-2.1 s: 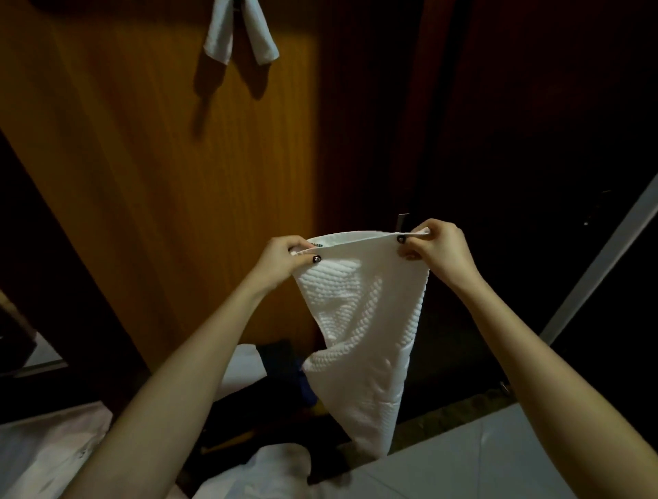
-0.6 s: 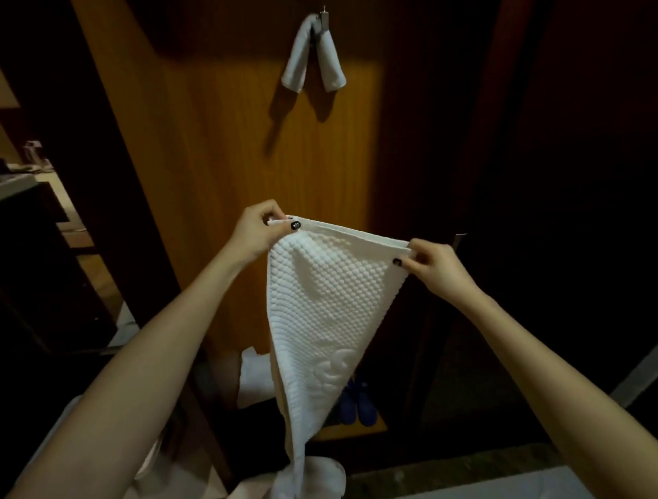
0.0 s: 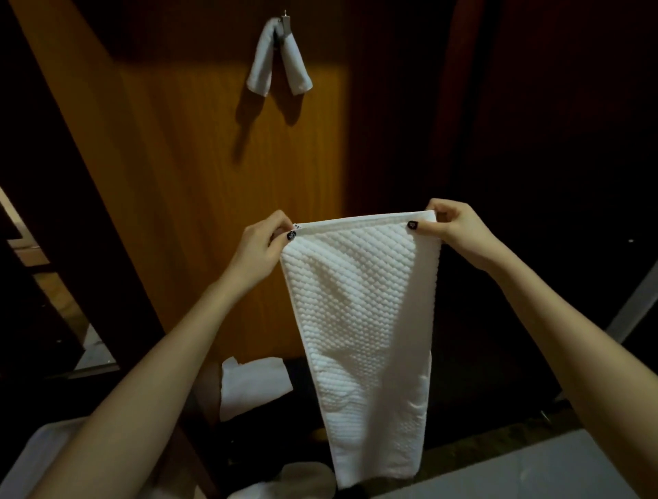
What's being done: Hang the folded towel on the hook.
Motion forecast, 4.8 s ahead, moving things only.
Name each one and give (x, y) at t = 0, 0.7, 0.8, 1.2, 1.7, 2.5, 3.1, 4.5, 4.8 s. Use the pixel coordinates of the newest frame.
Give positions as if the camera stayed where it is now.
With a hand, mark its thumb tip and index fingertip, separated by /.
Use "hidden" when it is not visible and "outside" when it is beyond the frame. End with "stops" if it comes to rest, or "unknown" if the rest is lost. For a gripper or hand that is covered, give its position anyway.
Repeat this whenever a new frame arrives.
white quilted towel: (365, 334) (357, 354) (355, 349) (359, 350) (365, 344) (354, 306) (361, 284) (372, 299) (375, 293)
left hand: (289, 233)/(289, 234) (344, 258)/(342, 247) (346, 253)/(346, 244) (357, 234)/(365, 222) (343, 226)/(348, 213) (340, 208)/(338, 197) (350, 153)/(316, 115) (354, 278)/(337, 256) (361, 319)/(351, 305)
right hand: (409, 224)/(428, 231) (394, 273)/(387, 269) (386, 283)/(377, 266) (368, 238)/(368, 234) (379, 238)/(391, 231) (368, 153)/(379, 143) (378, 240)/(379, 222) (395, 200)/(398, 198) (409, 193)/(412, 190)

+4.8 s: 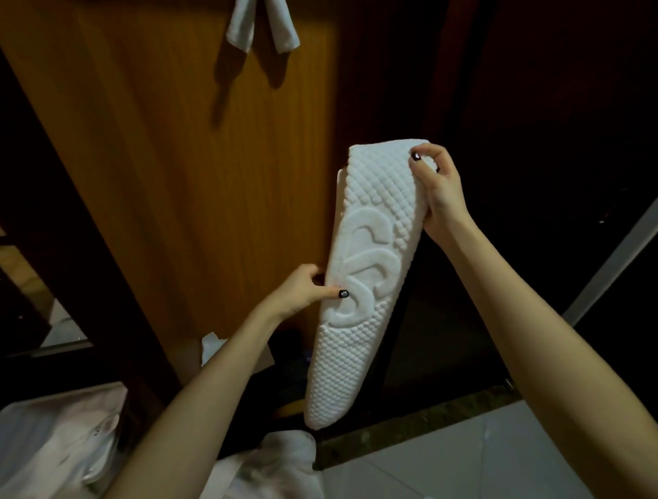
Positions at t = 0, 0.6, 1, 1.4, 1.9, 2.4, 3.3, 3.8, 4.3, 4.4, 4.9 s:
white quilted towel: (366, 265) (353, 248) (322, 184) (288, 26) outside outside (293, 46) (296, 45) (293, 43) (288, 44) (282, 90)
left hand: (351, 292)/(340, 278) (342, 282)/(335, 269) (302, 239)/(304, 230) (238, 50)/(245, 51) outside outside (261, 106)/(247, 98) (278, 136)/(279, 112) (313, 124)/(300, 112) (300, 125)/(298, 123) (326, 205)/(323, 191)
right hand: (406, 161)/(410, 158) (408, 143)/(412, 137) (395, 86)/(410, 72) outside outside outside (293, 119)/(304, 106) (307, 135)/(312, 113) (324, 122)/(309, 119) (321, 128)/(307, 128) (351, 214)/(352, 199)

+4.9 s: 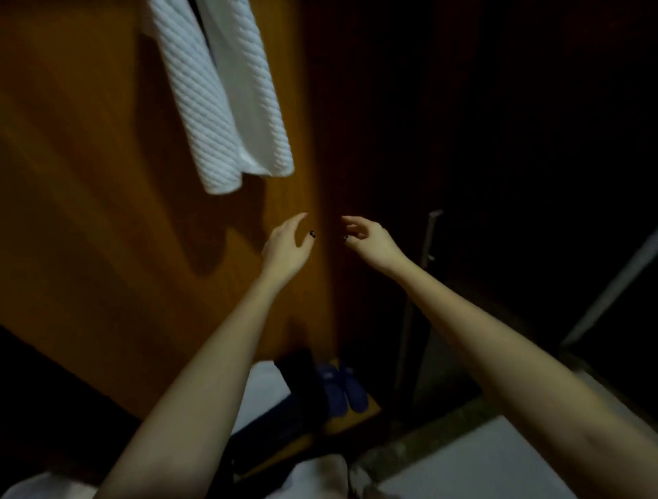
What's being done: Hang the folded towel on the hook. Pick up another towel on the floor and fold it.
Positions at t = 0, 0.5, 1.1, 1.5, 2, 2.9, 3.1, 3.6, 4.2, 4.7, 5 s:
left hand: (311, 231)/(305, 211) (523, 404)/(531, 380) outside outside outside outside outside outside outside outside outside
right hand: (346, 238)/(344, 215) (582, 457)/(582, 427) outside outside outside outside outside outside outside outside outside

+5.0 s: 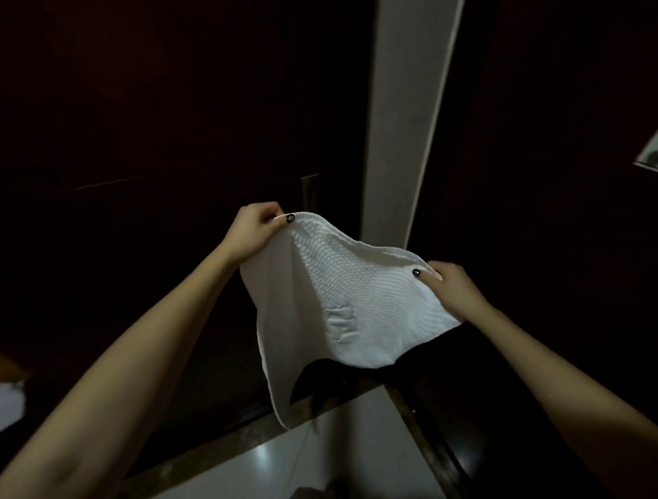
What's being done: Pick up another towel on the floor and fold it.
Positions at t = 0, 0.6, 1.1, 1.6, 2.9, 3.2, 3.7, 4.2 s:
white quilted towel: (339, 303) (193, 429) outside outside outside outside outside outside
left hand: (290, 216)/(281, 229) (99, 341)/(107, 352) outside outside outside outside outside outside
right hand: (418, 274)/(432, 290) (109, 368)/(96, 344) outside outside outside outside outside outside

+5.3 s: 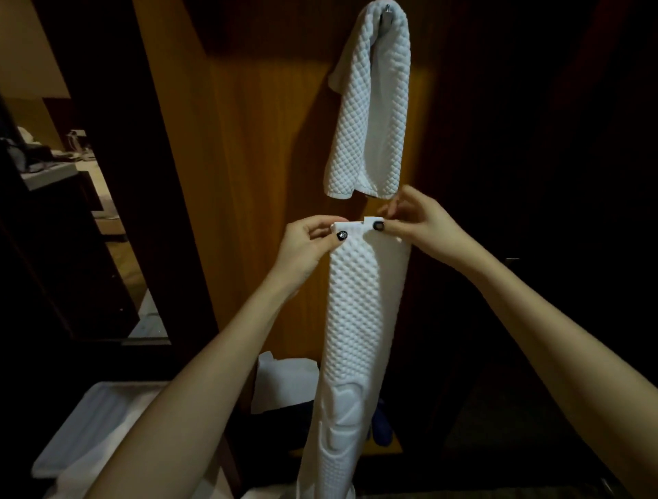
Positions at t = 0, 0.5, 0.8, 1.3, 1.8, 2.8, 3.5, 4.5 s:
white quilted towel: (355, 350) (348, 313) (367, 301) (356, 290) (373, 265) (391, 300) (393, 293) (395, 254)
left hand: (343, 236)/(347, 221) (337, 212)/(338, 200) (356, 215)/(352, 198) (370, 127)/(356, 118) (351, 196)/(351, 207) (376, 289)/(361, 285) (376, 269)/(355, 282) (358, 266)/(365, 261)
right hand: (373, 228)/(388, 221) (371, 193)/(394, 187) (382, 157)/(399, 114) (376, 249)/(422, 185) (391, 195)/(391, 162) (426, 205)/(425, 180) (433, 189)/(433, 161) (475, 137)/(482, 108)

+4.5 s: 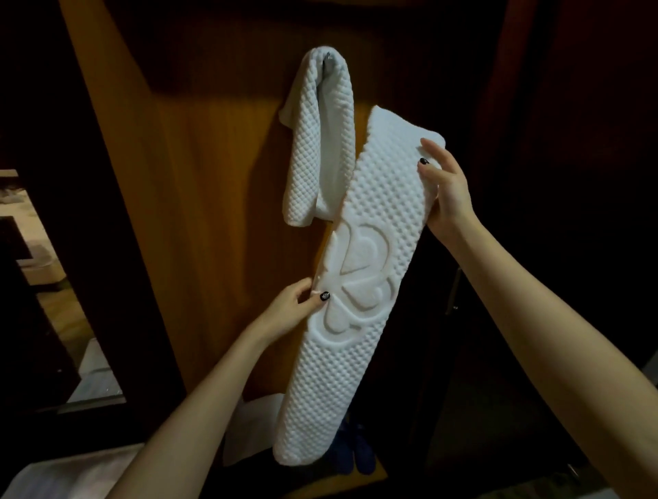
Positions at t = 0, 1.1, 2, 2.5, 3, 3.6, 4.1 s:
white quilted towel: (360, 278) (356, 153) (312, 21) (303, 42) (274, 129) (278, 139) (352, 150)
left hand: (326, 293)/(332, 288) (347, 132)/(349, 148) unknown
right hand: (417, 169)/(419, 143) (420, 86)/(425, 73) (391, 2)/outside (360, 41)/(362, 41) (352, 93)/(344, 93) (344, 90)/(339, 86) (345, 86)/(335, 91)

